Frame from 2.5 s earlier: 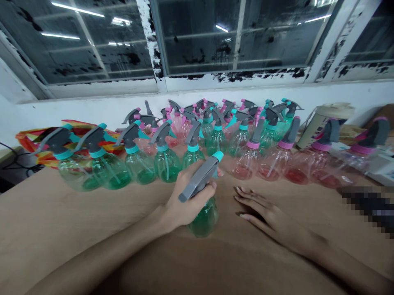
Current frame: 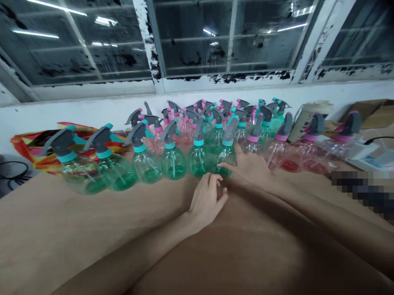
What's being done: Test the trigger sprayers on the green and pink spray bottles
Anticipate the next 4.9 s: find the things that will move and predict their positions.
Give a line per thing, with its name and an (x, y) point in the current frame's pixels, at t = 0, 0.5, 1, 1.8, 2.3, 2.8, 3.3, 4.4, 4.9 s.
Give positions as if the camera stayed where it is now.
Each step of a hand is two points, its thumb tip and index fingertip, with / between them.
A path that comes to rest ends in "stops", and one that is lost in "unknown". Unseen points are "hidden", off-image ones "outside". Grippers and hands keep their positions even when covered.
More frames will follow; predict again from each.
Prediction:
pink spray bottle: (252, 143) (252, 143) (251, 146) (228, 204) (207, 202) (207, 198) hidden (211, 193) (210, 192)
left hand: (223, 190)/(223, 182) (223, 193)/(225, 187) (224, 190)/(225, 185) (242, 190)/(241, 169) (213, 185)/(221, 171) (219, 182)/(222, 182) unknown
right hand: (220, 162)/(235, 146) (242, 157)/(248, 146) (246, 147)/(255, 145) (210, 226)/(224, 195) (225, 236)/(218, 195) (231, 227)/(220, 196) (231, 223)/(220, 194) stops

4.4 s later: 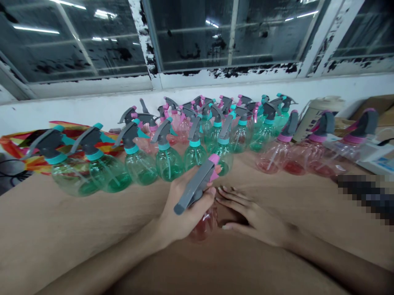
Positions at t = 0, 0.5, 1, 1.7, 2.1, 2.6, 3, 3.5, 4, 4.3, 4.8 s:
pink spray bottle: (202, 205) (200, 205) (200, 204) (200, 204) (199, 205) (199, 204) (199, 205) (199, 203) (203, 199) (224, 198) (258, 157)

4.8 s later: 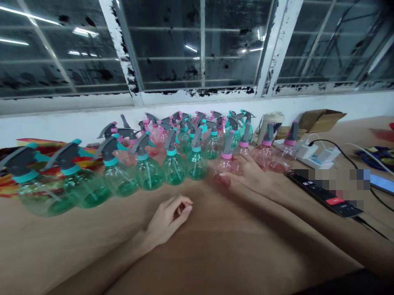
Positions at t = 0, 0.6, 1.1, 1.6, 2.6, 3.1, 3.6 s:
pink spray bottle: (226, 162) (220, 155) stops
pink spray bottle: (243, 149) (243, 149) (241, 149) (247, 161) (175, 199) stops
left hand: (189, 207)/(192, 207) (187, 208)/(190, 207) (186, 208)/(187, 205) (187, 207)/(189, 206) (182, 186)/(188, 176) unknown
right hand: (223, 173)/(227, 157) (230, 161)/(232, 149) (240, 151)/(247, 141) (246, 164)/(252, 156) (188, 223)/(188, 190) (215, 197)/(209, 194) (215, 190)/(212, 189)

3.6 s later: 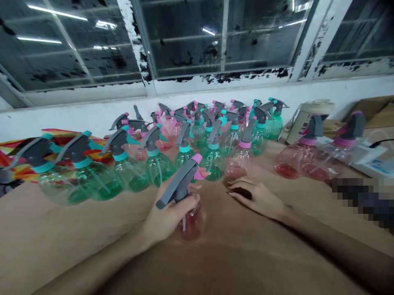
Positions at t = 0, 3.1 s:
left hand: (195, 193)/(202, 187) (196, 194)/(194, 192)
right hand: (234, 194)/(229, 192) (233, 211)/(226, 191)

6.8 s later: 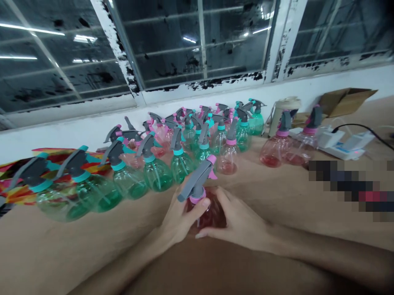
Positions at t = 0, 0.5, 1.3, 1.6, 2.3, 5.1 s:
pink spray bottle: (202, 202) (228, 174) (254, 146) stops
pink spray bottle with red liquid: (277, 143) (277, 143) (277, 143) (277, 139) (278, 144) (183, 205)
left hand: (206, 198)/(206, 182) (214, 211)/(216, 201) (212, 210)/(216, 196) (211, 210)/(216, 195) (206, 210)/(211, 194) (189, 183)/(190, 182)

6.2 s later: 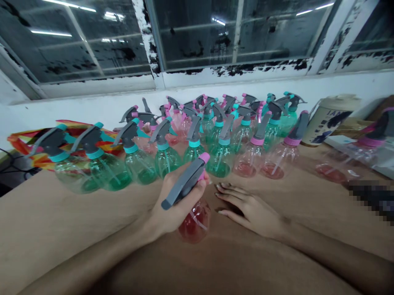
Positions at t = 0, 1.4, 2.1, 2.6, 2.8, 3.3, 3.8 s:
left hand: (204, 180)/(205, 184) (207, 182)/(211, 175) (207, 177)/(204, 183) (205, 179)/(206, 175) (206, 180)/(204, 182) (208, 181)/(203, 190) (211, 187)/(214, 176)

